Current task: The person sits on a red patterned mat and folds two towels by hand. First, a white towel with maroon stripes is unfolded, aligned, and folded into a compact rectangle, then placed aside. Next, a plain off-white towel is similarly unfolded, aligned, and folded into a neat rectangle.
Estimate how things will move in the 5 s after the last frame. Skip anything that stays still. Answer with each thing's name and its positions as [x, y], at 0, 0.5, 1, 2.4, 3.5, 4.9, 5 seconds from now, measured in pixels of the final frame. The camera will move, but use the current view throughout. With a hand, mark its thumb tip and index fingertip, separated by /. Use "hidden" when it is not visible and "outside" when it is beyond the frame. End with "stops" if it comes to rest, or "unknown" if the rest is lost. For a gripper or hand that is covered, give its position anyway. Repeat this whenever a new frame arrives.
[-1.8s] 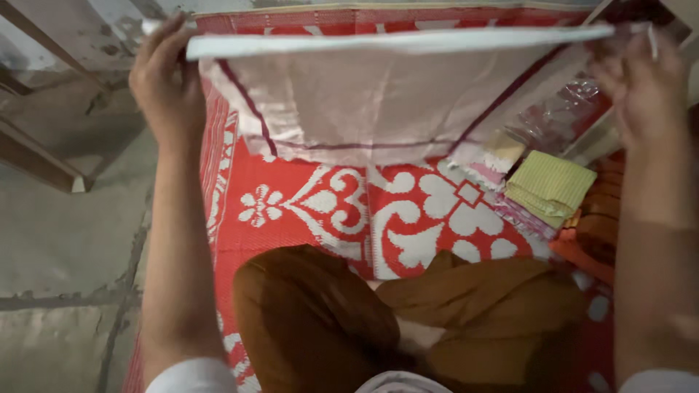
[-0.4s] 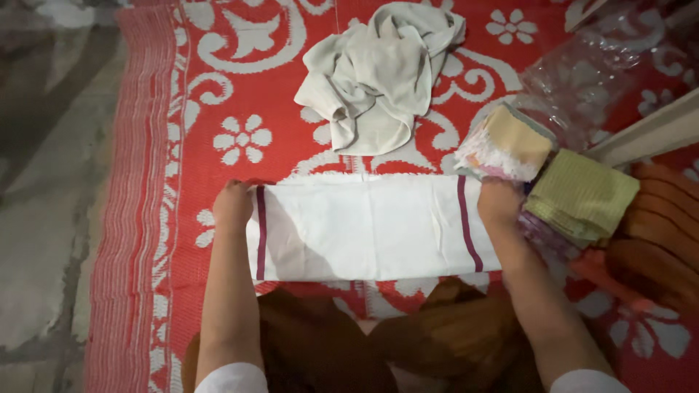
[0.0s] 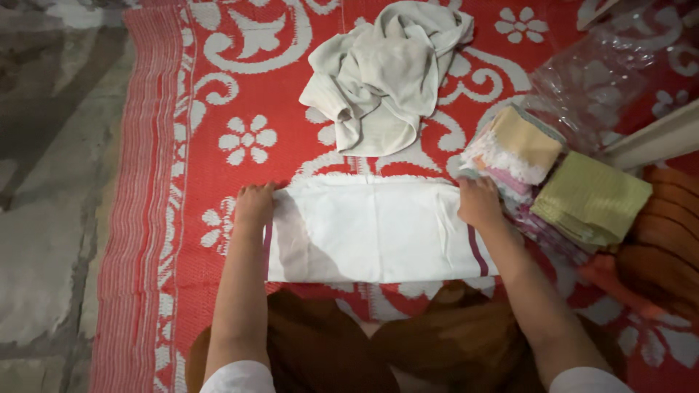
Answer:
white towel with maroon stripes: [375, 231] [381, 178] [370, 211] [376, 233] [372, 221] stops
left hand: [273, 201]/[273, 188] [230, 179]/[227, 179] [279, 216]/[281, 212] [263, 179]/[248, 183] [268, 213]/[255, 217] [324, 226]/[324, 225] [327, 225]/[325, 224]
right hand: [463, 198]/[460, 179] [532, 200]/[526, 186] [476, 240]/[477, 227] [496, 193]/[501, 196] [451, 220]/[443, 212] [435, 254]/[429, 249] [440, 252]/[435, 247]

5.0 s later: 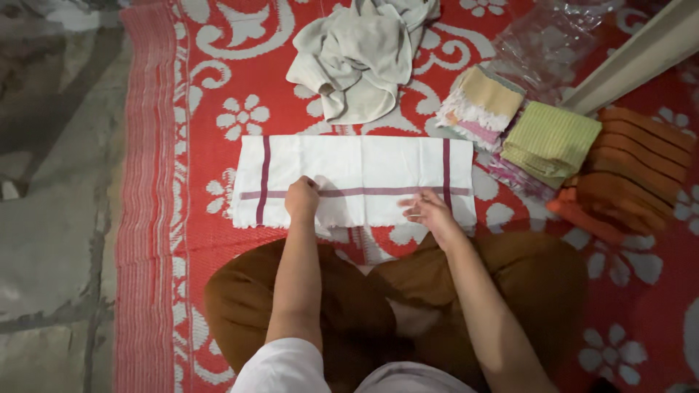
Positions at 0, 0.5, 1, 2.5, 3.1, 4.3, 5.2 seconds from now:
white towel with maroon stripes: [356, 181] [356, 181] [361, 181] [361, 180] [360, 185] [361, 185] [356, 130]
left hand: [315, 187]/[313, 186] [324, 222]/[324, 181] [408, 228]/[413, 191] [424, 233]/[424, 202] [262, 215]/[243, 203] [252, 185]/[233, 181] [222, 119]/[221, 118]
right hand: [419, 199]/[414, 196] [457, 211]/[455, 217] [441, 220]/[444, 222] [510, 165]/[506, 175] [471, 213]/[491, 216] [461, 190]/[481, 178] [489, 117]/[490, 106]

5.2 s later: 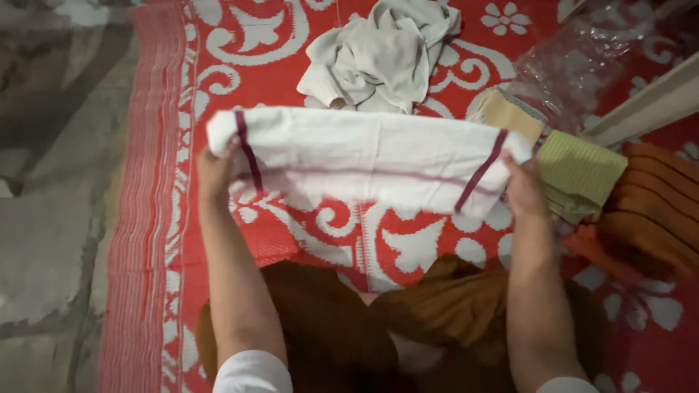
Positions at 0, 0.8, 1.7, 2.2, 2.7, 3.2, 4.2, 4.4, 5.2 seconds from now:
white towel with maroon stripes: [369, 158] [366, 194] [360, 196] [359, 195] [363, 199] [377, 202] [381, 205] [400, 202] [355, 205]
left hand: [235, 141]/[234, 138] [247, 199]/[238, 204] [314, 176]/[314, 173] [309, 229]/[293, 181] [258, 209]/[255, 196] [251, 188]/[244, 182] [276, 190]/[265, 195] [279, 197]/[268, 205] [320, 191]/[313, 191]
right hand: [506, 153]/[507, 141] [492, 184]/[488, 182] [430, 180]/[431, 172] [432, 200]/[445, 178] [459, 221]/[459, 207] [508, 185]/[505, 187] [478, 197]/[489, 198] [505, 181]/[528, 180] [415, 196]/[420, 193]

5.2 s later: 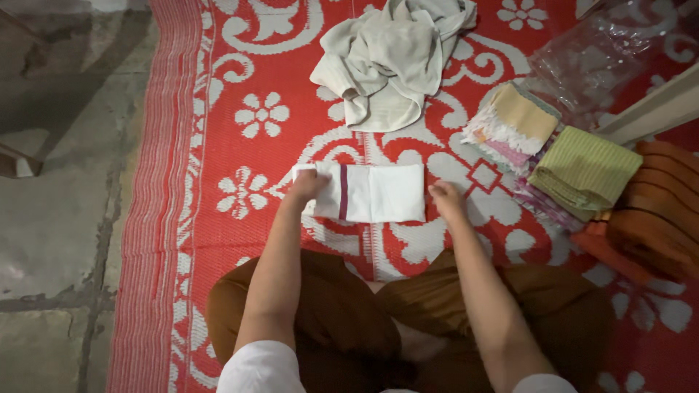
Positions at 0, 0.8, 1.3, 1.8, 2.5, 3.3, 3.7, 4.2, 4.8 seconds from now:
white towel with maroon stripes: [366, 192] [361, 193] [377, 194] [394, 188] [411, 186] [427, 151] [434, 165] [446, 163] [395, 137]
left hand: [332, 176]/[324, 176] [308, 186]/[290, 176] [341, 187]/[332, 184] [367, 177]/[351, 147] [461, 264]/[470, 232] [406, 169]/[396, 136] [402, 166]/[390, 144] [418, 208]/[403, 125] [373, 150]/[362, 133]
right hand: [429, 186]/[433, 182] [415, 194]/[418, 193] [422, 188]/[420, 191] [421, 190]/[411, 187] [454, 179]/[428, 175] [478, 194]/[469, 164] [463, 204]/[493, 163] [461, 217]/[478, 149] [450, 203]/[429, 194]

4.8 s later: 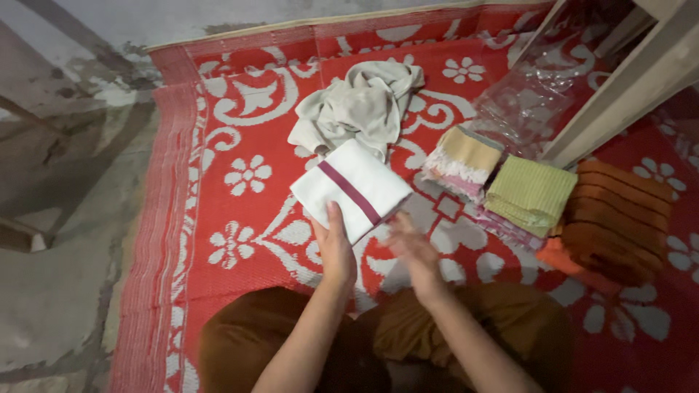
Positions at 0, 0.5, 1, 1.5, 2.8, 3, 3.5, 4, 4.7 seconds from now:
white towel with maroon stripes: [351, 190] [393, 225] [393, 237] [392, 237] [436, 205] [513, 156] [534, 185] [570, 190] [556, 189]
left hand: [332, 202]/[324, 189] [362, 214]/[364, 214] [365, 213]/[366, 220] [361, 221]/[363, 227] [358, 219]/[367, 214] [371, 224]/[373, 221] [374, 236]/[364, 232] [378, 270]/[359, 250] [383, 269]/[371, 254]
right hand: [404, 241]/[388, 235] [415, 212]/[417, 200] [418, 219]/[415, 215] [414, 222]/[419, 218] [459, 214]/[456, 205] [524, 186]/[532, 167] [559, 201]/[569, 195] [531, 178]/[530, 168] [342, 185]/[343, 176]

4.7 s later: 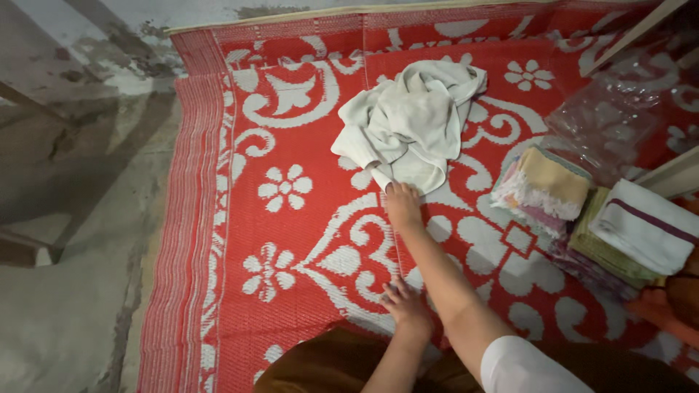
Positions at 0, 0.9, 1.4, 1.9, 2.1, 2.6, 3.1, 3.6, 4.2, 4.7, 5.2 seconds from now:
plain off-white towel: [408, 123] [413, 126] [405, 187] [445, 241] [451, 277] [458, 295] [463, 301] [468, 304] [478, 312] [523, 300] [608, 314]
left hand: [431, 303]/[415, 282] [446, 328]/[420, 284] [435, 307]/[423, 283] [484, 316]/[471, 264] [462, 317]/[461, 290] [443, 293]/[438, 284] [450, 295]/[450, 290] [458, 317]/[455, 305] [460, 319]/[462, 307] [409, 293]/[410, 268] [384, 258]/[381, 253]
right hand: [385, 203]/[386, 193] [379, 193]/[386, 187] [425, 285]/[419, 278] [475, 279]/[464, 273] [521, 273]/[516, 274] [502, 300]/[493, 266] [513, 278]/[497, 267] [521, 282]/[524, 265] [529, 290]/[523, 276] outside/[680, 258] outside

